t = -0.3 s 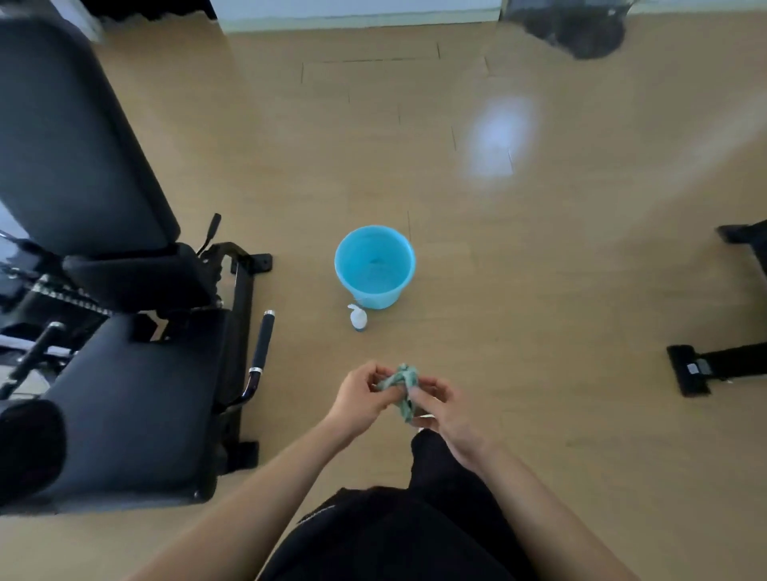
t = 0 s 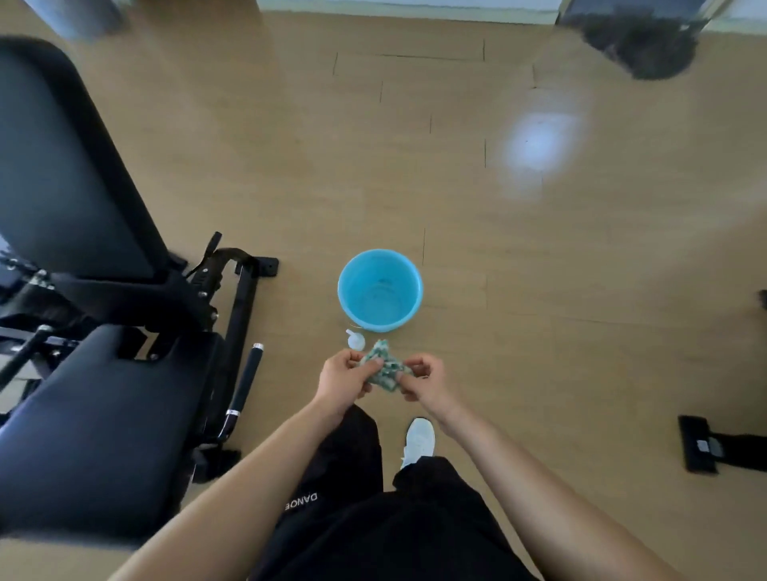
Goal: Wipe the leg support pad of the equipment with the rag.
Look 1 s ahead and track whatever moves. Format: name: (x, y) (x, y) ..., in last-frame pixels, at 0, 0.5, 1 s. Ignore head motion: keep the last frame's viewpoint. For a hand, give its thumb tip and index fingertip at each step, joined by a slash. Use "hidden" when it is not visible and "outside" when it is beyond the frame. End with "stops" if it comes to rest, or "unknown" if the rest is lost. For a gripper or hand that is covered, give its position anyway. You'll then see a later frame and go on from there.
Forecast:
green rag: (383, 367) (351, 262) (369, 219)
left hand: (378, 362)/(368, 369) (349, 254)/(341, 262) (353, 228)/(357, 230)
right hand: (396, 376)/(402, 368) (405, 270)/(407, 270) (414, 247)/(414, 247)

